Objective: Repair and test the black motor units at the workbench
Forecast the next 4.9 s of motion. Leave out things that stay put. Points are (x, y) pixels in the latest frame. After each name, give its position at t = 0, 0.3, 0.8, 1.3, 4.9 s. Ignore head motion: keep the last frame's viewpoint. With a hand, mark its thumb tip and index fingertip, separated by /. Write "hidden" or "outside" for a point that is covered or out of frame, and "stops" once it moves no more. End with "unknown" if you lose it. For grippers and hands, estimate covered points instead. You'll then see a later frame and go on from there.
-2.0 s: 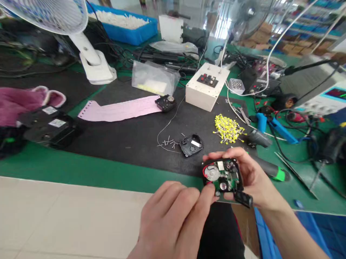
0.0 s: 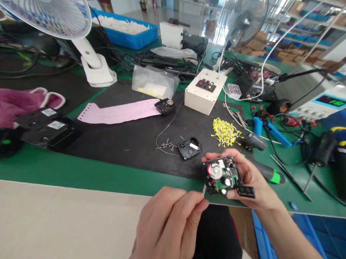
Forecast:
white motor power cable: (204, 190) (204, 190) (203, 193) hidden (192, 221)
left hand: (194, 201)/(200, 198) (193, 202)/(198, 200) (201, 198)/(197, 189) (214, 192)/(207, 164) unknown
right hand: (226, 200)/(224, 159) (226, 203)/(225, 160) (227, 206)/(225, 162) (226, 209)/(223, 163) (272, 236)/(275, 238)

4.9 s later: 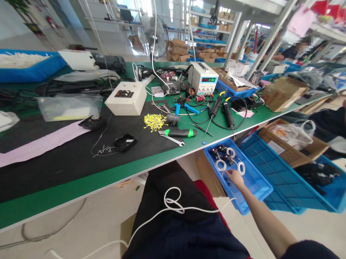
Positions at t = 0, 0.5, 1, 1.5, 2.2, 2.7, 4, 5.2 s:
open black motor unit: hidden hidden hidden (66, 109) (84, 113) stops
white motor power cable: (173, 205) (173, 210) (157, 206) (144, 121) (140, 115) (133, 116) (125, 123) (130, 126)
right hand: (225, 174)/(228, 174) (225, 162)/(226, 163) (221, 130)/(222, 125) (121, 58)/(125, 54) (117, 84)/(121, 82) (111, 80)/(115, 79) (107, 83)/(115, 84) (119, 88)/(121, 87)

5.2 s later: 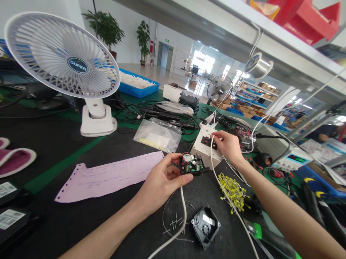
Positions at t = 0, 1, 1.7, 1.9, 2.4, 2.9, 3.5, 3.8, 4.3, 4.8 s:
open black motor unit: (192, 164) (192, 165) (190, 179) (190, 181) (185, 176) stops
white motor power cable: (230, 201) (228, 203) (230, 203) (232, 204) (223, 190) (222, 189) (224, 187) (226, 184) (224, 189) (224, 189)
left hand: (193, 175)/(186, 158) (194, 176)/(186, 159) (195, 189)/(188, 171) (194, 193)/(187, 170) (211, 135)/(213, 134) (211, 134)/(217, 130) (210, 135)/(213, 134) (212, 130)/(214, 130) (209, 132)/(212, 133) (207, 134)/(210, 134)

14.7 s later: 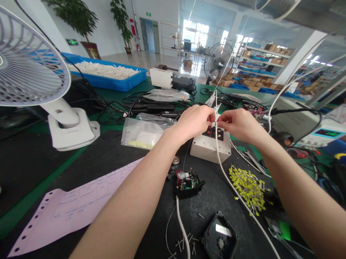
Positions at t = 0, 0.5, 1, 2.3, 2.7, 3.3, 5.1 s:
open black motor unit: (188, 183) (188, 183) (188, 183) (185, 180) (197, 192) hidden hidden
white motor power cable: (237, 194) (236, 194) (236, 195) outside outside hidden hidden
left hand: (209, 123)/(212, 123) (209, 123)/(213, 123) (208, 123)/(213, 123) (190, 190)/(186, 171) (203, 209)/(196, 180) unknown

